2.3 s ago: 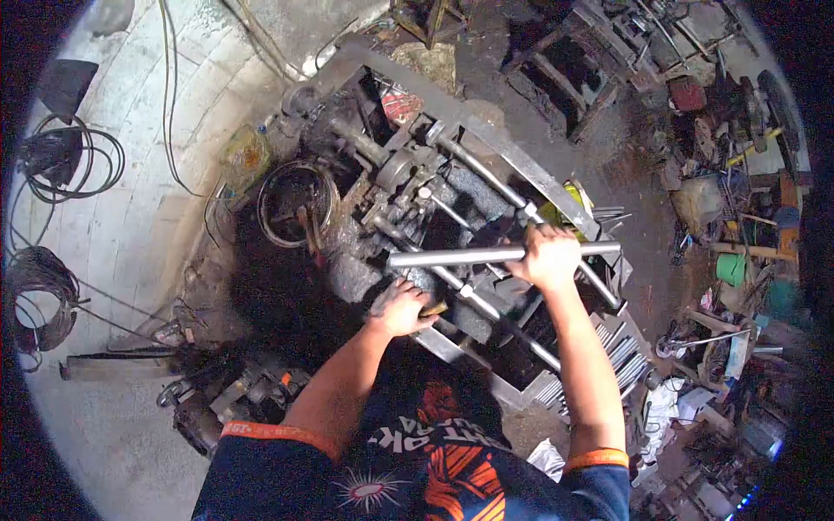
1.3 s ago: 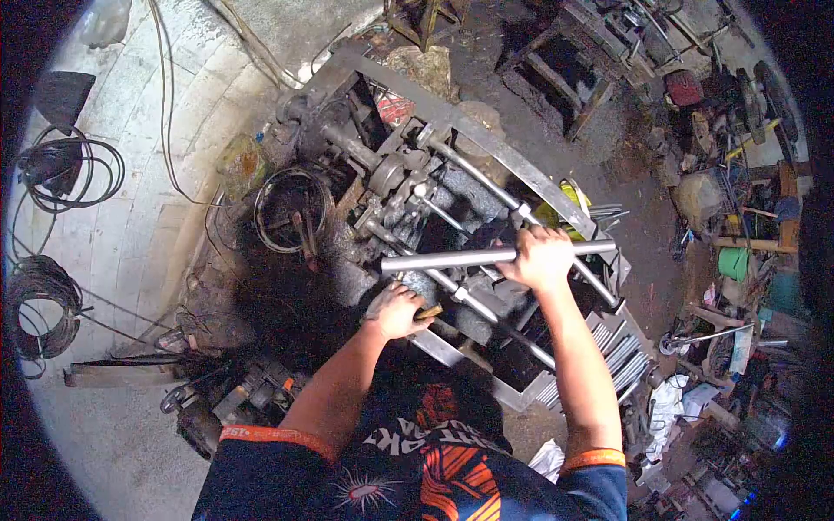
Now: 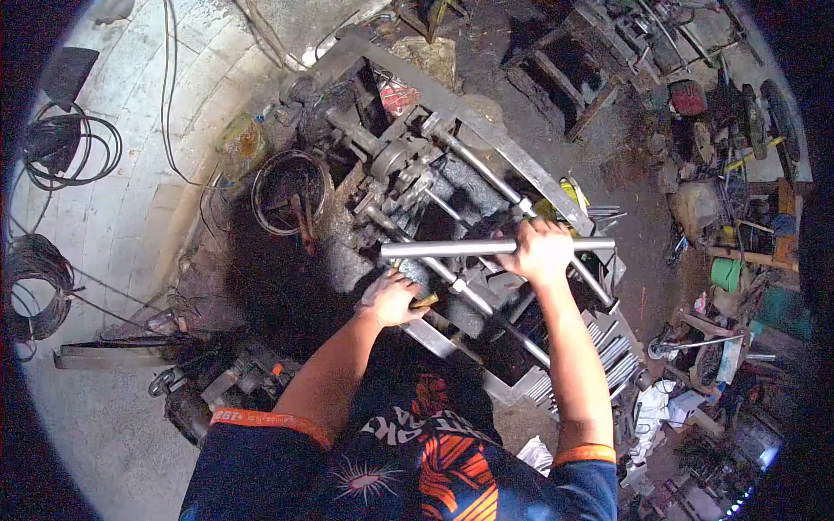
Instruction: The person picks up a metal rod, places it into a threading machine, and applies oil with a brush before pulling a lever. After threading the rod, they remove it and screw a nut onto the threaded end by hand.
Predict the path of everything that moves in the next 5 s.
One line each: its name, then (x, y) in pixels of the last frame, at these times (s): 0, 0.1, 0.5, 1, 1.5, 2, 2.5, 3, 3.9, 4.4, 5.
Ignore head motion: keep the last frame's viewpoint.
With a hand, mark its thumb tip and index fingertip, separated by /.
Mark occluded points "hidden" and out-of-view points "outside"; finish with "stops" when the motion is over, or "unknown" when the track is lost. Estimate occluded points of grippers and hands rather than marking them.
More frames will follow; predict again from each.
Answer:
right hand: (501, 237)/(526, 239) (502, 236)/(526, 238) (502, 238)/(529, 242) (508, 254)/(527, 254) (506, 257)/(528, 252) (504, 250)/(525, 243) stops

